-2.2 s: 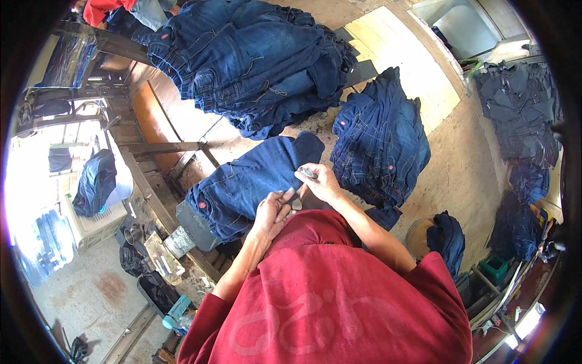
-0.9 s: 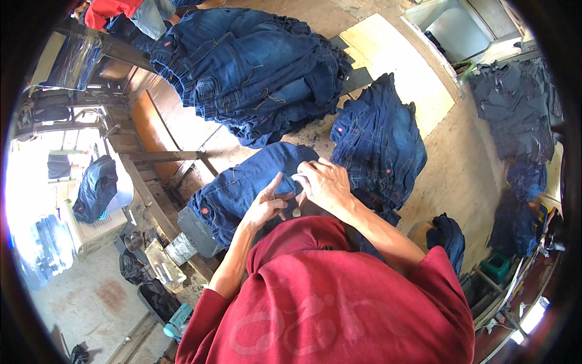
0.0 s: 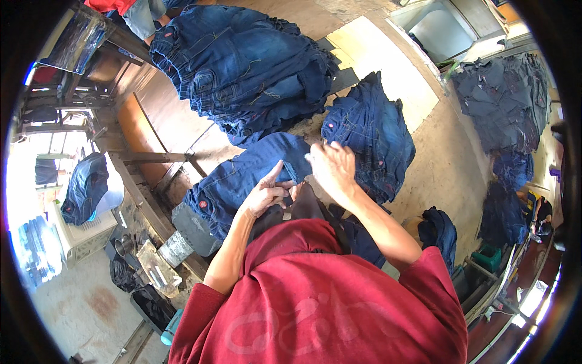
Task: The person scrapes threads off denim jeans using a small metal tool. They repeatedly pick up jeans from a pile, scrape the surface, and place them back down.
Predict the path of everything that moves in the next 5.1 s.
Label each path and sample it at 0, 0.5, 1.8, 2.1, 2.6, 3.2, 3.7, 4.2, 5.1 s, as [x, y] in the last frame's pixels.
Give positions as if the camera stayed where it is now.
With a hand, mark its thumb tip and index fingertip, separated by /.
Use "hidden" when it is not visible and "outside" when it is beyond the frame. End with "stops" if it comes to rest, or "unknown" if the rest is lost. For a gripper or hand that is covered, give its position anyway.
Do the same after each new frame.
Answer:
small metal scraping tool: [322, 160] [346, 154] [290, 214] [267, 208] [234, 198] [242, 201] [244, 199] [243, 200] [243, 191]
blue denim jeans: [244, 180] [252, 181] [248, 199] [240, 199] [240, 201] [233, 195] stops
left hand: [282, 195]/[279, 164] [218, 215]/[203, 218] [230, 258]/[229, 244] [193, 242]/[183, 236] [252, 160]/[239, 167] [244, 147]/[238, 141] stops
right hand: [302, 164]/[311, 163] [330, 150]/[339, 162] [275, 216]/[283, 222] [253, 184]/[249, 205] [239, 203]/[237, 197] [245, 207]/[242, 201] [247, 205]/[243, 199] [244, 201]/[244, 202] [244, 195]/[248, 201]

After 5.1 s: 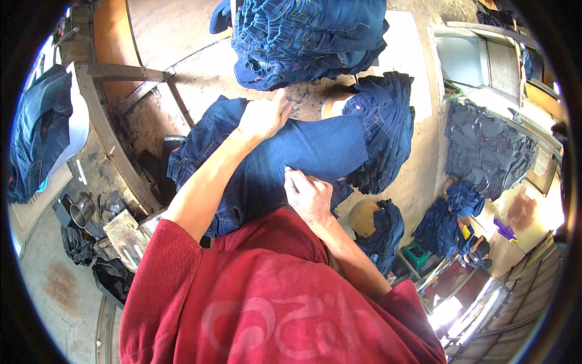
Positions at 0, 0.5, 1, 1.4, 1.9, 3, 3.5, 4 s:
small metal scraping tool: [287, 169] [312, 167] [309, 164] [312, 168] [310, 168] [311, 170] [309, 171] [333, 164]
left hand: [290, 105]/[283, 93] [276, 136]/[264, 129] [254, 181]/[250, 177] [293, 183]/[283, 170] [276, 186]/[278, 190] [284, 187]/[281, 194] [287, 185]/[284, 194] [273, 199]/[275, 195]
right hand: [288, 174]/[293, 184] [302, 168]/[308, 158] [304, 160]/[308, 161] [298, 166]/[299, 166] [295, 170]/[298, 167] [295, 177]/[297, 173] [295, 177]/[298, 173] [319, 165]/[318, 163]

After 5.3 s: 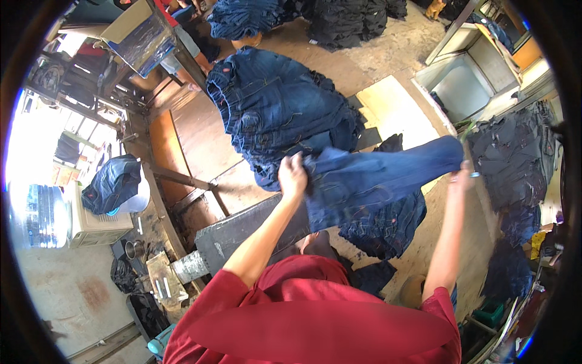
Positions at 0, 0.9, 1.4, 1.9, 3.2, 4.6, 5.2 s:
small metal scraping tool: [474, 175] [335, 73] [323, 97] [313, 116] hidden [393, 182] [424, 158]
blue denim jeans: [364, 182] [278, 91] [282, 102] [295, 106] [292, 111] stops
blue denim jeans: [387, 223] [387, 223] [387, 223] [387, 223] [379, 192] [292, 214] [303, 205]
left hand: [298, 155]/[297, 161] [261, 87]/[248, 74] [282, 133]/[275, 118] [281, 121]/[279, 109] [376, 180]/[380, 183] [288, 230]/[280, 203] [326, 227]/[322, 202]
right hand: [466, 159]/[464, 162] [316, 78]/[331, 80] [282, 125]/[299, 109] [303, 124]/[316, 115] [381, 203]/[388, 193] [380, 164]/[383, 171] [411, 145]/[418, 158]

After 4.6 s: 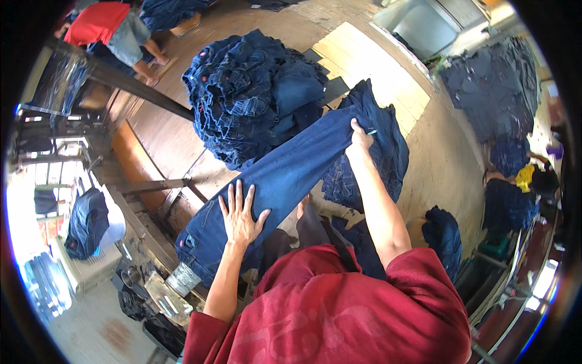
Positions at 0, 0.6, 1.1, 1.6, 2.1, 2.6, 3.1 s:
small metal scraping tool: [371, 133] [401, 102] [397, 108] [422, 86] [216, 220] [271, 116] [347, 128]
blue denim jeans: [273, 187] [280, 176] [271, 187] [296, 168] [265, 167] [269, 194] [256, 219]
left hand: [267, 213]/[251, 187] [307, 200]/[295, 174] [185, 228]/[179, 227] [284, 200]/[268, 184] [326, 191]/[319, 186] [316, 192]/[307, 175] [221, 241]/[192, 224]
right hand: [353, 116]/[357, 123] [384, 89]/[394, 103] [380, 97]/[391, 108] [401, 72]/[413, 87] [210, 220]/[192, 215] [241, 134]/[249, 132] [340, 134]/[349, 136]

